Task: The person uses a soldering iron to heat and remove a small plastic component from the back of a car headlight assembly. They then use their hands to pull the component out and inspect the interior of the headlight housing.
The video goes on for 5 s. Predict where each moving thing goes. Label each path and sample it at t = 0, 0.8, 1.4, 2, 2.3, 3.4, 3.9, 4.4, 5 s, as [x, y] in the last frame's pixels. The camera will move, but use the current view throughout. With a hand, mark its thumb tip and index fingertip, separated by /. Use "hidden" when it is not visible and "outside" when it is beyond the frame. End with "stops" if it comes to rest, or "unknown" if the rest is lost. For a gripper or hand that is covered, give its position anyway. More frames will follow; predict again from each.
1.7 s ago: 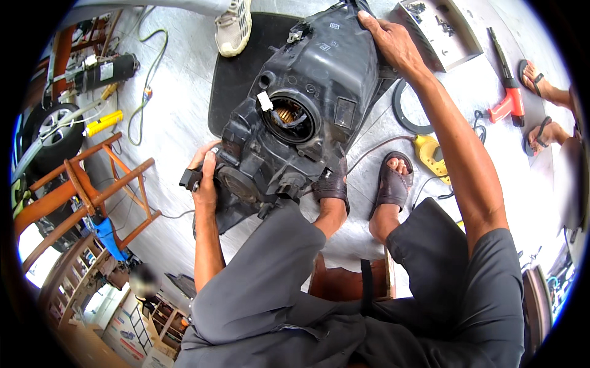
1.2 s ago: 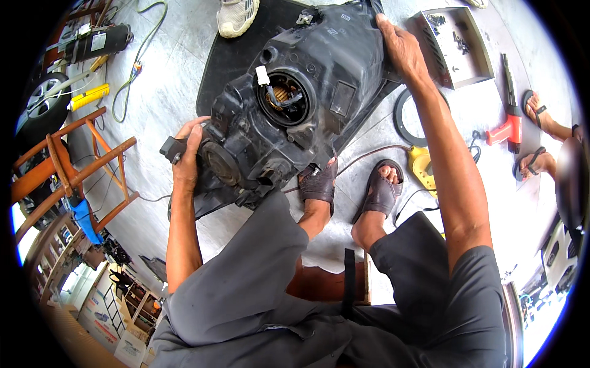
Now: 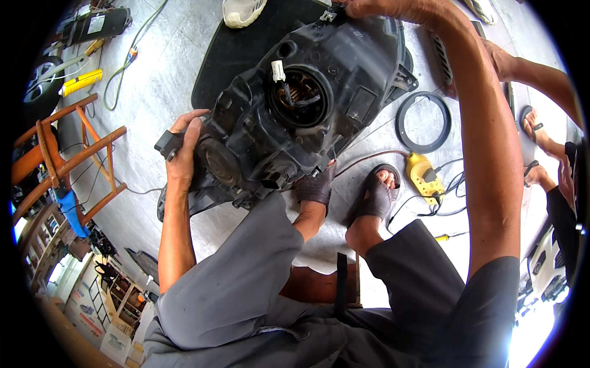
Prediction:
black car headlight assembly: [290, 106] [291, 110] [284, 110] [292, 116] [291, 109] [271, 122] [295, 75] [290, 102] [297, 94]
left hand: [197, 122]/[206, 116] [196, 122]/[206, 116] [193, 123]/[203, 117] [189, 136]/[194, 123] [173, 146]/[169, 119] [268, 210]/[223, 180] [223, 206]/[244, 205] [189, 180]/[222, 168] [206, 155]/[226, 147]
right hand: [352, 14]/[345, 7] [342, 18]/outside [317, 22]/[321, 13] [409, 27]/[395, 30] [421, 15]/[403, 13] [373, 48]/[391, 42] [400, 68]/[403, 52] [416, 41]/[405, 26] [411, 47]/[395, 36]

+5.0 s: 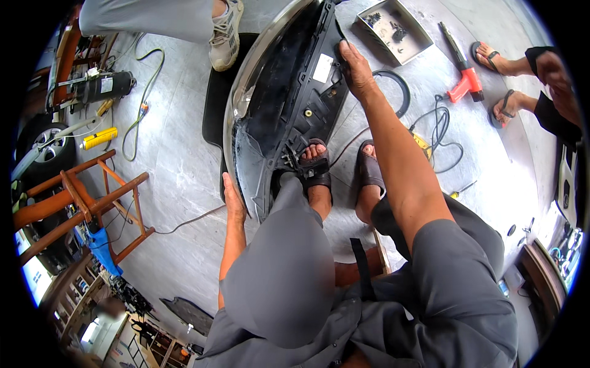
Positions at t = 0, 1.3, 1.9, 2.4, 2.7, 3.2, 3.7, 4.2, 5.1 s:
black car headlight assembly: [281, 109] [289, 98] [289, 90] [300, 95] stops
yellow-handled soldering iron: [455, 194] [455, 194] [455, 194] [455, 194] [455, 194] [455, 194] [458, 193] [477, 145] [477, 145]
left hand: [222, 174]/[238, 168] [303, 95]/[278, 53] [302, 92]/[275, 52] [331, 221]/[326, 163] [419, 343]/[406, 346] [442, 319]/[436, 322] [452, 330]/[450, 324] [449, 331]/[450, 326] [444, 323]/[441, 321]
right hand: [343, 42]/[334, 40] [340, 53]/[339, 60] [344, 72]/[345, 82] [419, 133]/[417, 114] [468, 277]/[473, 263] [421, 213]/[419, 213] [442, 194]/[442, 199] [468, 153]/[471, 154] [404, 74]/[405, 76]

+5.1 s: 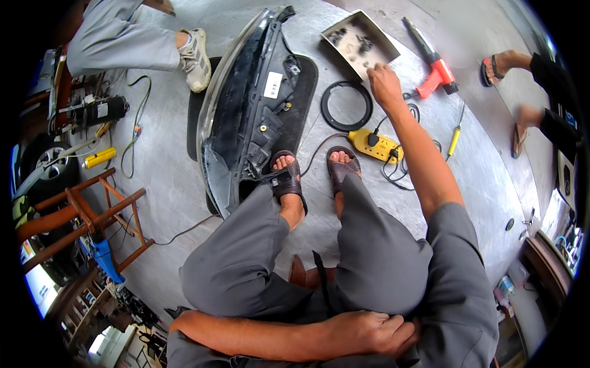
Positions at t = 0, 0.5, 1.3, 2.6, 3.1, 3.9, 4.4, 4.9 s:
small round black plastic component: hidden hidden [382, 56] [161, 233] [169, 157] [323, 223] [460, 113] [344, 56]
shallow cardboard parts box: [360, 44] [369, 54] [367, 67] stops
left hand: [402, 329]/[399, 327] [398, 326]/[382, 329] [392, 329]/[402, 317] [128, 269]/[157, 202] [131, 187]/[146, 127] [164, 281]/[385, 86] [398, 168]/[383, 115] [461, 313]/[437, 293]
right hand: [370, 77]/[372, 78] [370, 67]/[369, 62] [388, 50]/[386, 46] [221, 288]/[180, 174] [195, 190]/[195, 78] [407, 265]/[516, 105] [471, 132]/[468, 85] [343, 51]/[344, 49]

